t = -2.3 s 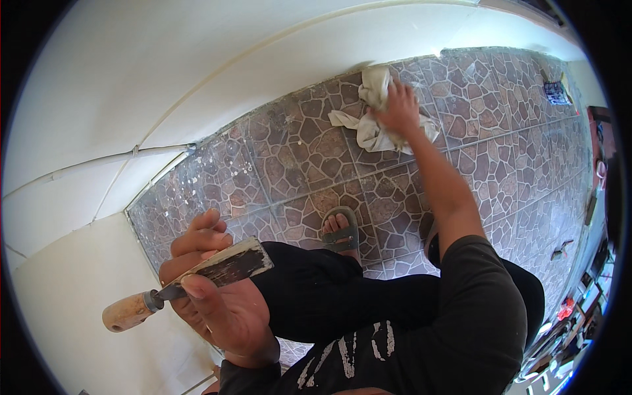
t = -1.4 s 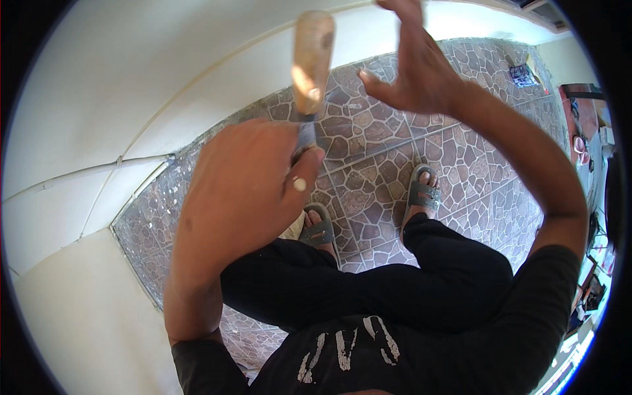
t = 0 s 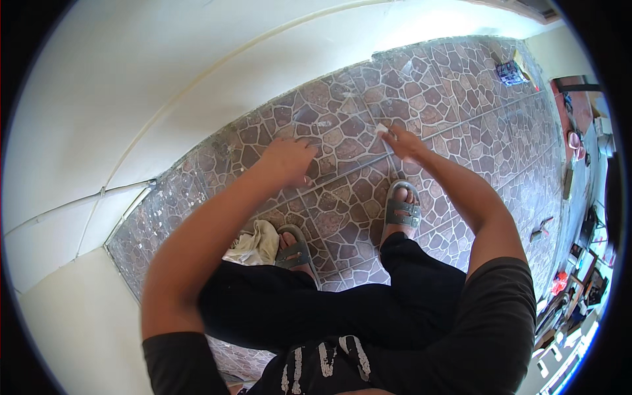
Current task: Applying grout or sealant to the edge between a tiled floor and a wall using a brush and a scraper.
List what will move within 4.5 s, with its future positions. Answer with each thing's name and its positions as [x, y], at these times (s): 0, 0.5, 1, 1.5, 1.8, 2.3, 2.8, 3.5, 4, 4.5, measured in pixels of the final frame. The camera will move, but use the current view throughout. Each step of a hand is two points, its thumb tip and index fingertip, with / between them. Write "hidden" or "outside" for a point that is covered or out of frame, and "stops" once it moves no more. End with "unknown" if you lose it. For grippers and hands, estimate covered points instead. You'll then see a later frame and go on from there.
metal scraper with wooden handle: [391, 144] [392, 143] [388, 142] [385, 140] [385, 141] [385, 140] [384, 138] [350, 116] [340, 113] [353, 98]
left hand: [311, 187]/[312, 149] [345, 195]/[333, 143] unknown
right hand: [382, 139]/[388, 128] [380, 139]/[390, 139] [379, 141]/[389, 140] [377, 141]/[387, 139] [378, 143]/[387, 140] [378, 142]/[386, 140] [378, 141]/[386, 139] [339, 119]/[347, 111] [334, 117]/[338, 108] [342, 89]/[349, 89]

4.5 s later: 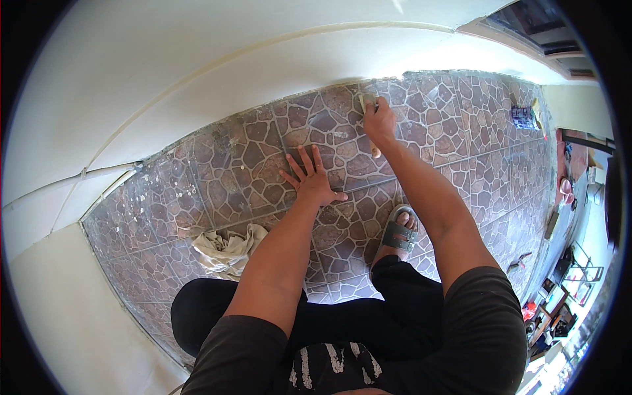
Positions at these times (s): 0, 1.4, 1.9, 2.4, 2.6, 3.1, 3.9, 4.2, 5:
metal scraper with wooden handle: [371, 114] [367, 103] [364, 101] [362, 102] [361, 102] [352, 100] [338, 110] [345, 105] [334, 108]
right hand: [362, 103]/[368, 103] [358, 95]/[371, 84] [356, 94]/[370, 83] [356, 95]/[370, 83] [353, 98]/[365, 85] [347, 94]/[361, 84] [333, 105]/[344, 88] [339, 102]/[355, 86] [332, 102]/[348, 89]

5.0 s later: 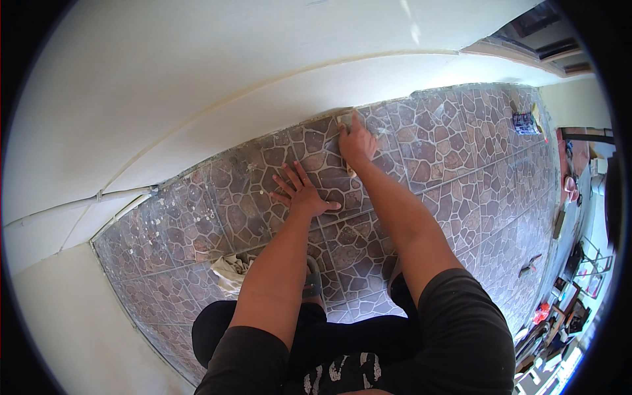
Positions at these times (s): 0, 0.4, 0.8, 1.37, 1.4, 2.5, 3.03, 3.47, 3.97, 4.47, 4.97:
metal scraper with wooden handle: [348, 130] [353, 127] [355, 126] [365, 134] [355, 139] [374, 133] [354, 141] [356, 140] [356, 140] [360, 141] [351, 140]
right hand: [347, 125]/[360, 111] [343, 122]/[359, 110] [347, 123]/[362, 111] [354, 134]/[364, 117] [353, 136]/[362, 119] [366, 136]/[372, 117] [355, 139]/[360, 121] [355, 142]/[358, 122] [354, 142]/[357, 121] [355, 144]/[356, 124] [343, 147]/[345, 126]

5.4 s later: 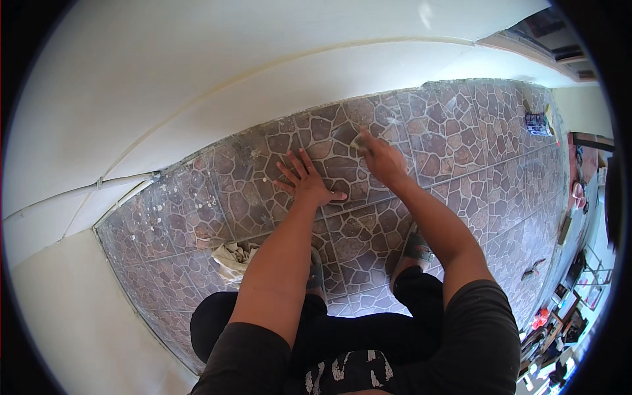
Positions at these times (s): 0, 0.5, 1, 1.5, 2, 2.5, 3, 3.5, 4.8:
metal scraper with wooden handle: [363, 148] [340, 133] [334, 127] [327, 135] [336, 154] [328, 136] [321, 126] [334, 129] [350, 121]
right hand: [362, 153]/[361, 130] [334, 139]/[339, 118] [332, 128]/[336, 108] [324, 138]/[331, 114] [335, 159]/[333, 140] [335, 147]/[330, 129] [328, 137]/[324, 114] [336, 129]/[347, 108] [343, 127]/[352, 108]

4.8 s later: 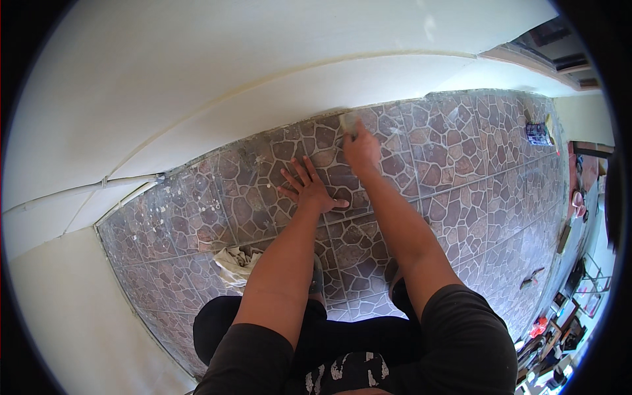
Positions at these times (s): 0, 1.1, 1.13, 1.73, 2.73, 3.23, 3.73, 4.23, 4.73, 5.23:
metal scraper with wooden handle: [353, 131] [389, 147] [391, 149] [447, 108] [440, 113] [447, 104] [446, 103] [435, 113] [432, 102] [431, 104]
right hand: [346, 137]/[355, 118] [394, 145]/[399, 130] [392, 149]/[395, 131] [447, 111]/[448, 104] [445, 114]/[441, 107] [452, 109]/[446, 102] [448, 106]/[443, 98] [444, 114]/[438, 109] [439, 109]/[432, 104] [437, 108]/[431, 102]

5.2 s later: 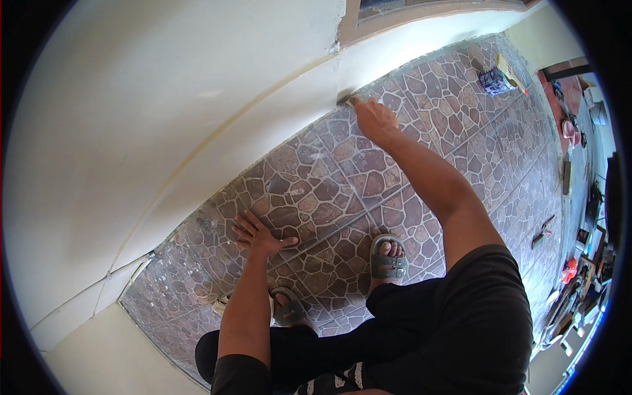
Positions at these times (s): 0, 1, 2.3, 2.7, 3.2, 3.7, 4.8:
metal scraper with wooden handle: [354, 106] [353, 111] [347, 119] [348, 120] [345, 125] [407, 121] [423, 131]
right hand: [361, 108]/[356, 102] [359, 119]/[351, 110] [350, 122]/[346, 114] [353, 122]/[349, 119] [352, 125]/[349, 125] [403, 122]/[410, 108] [418, 129]/[425, 115]

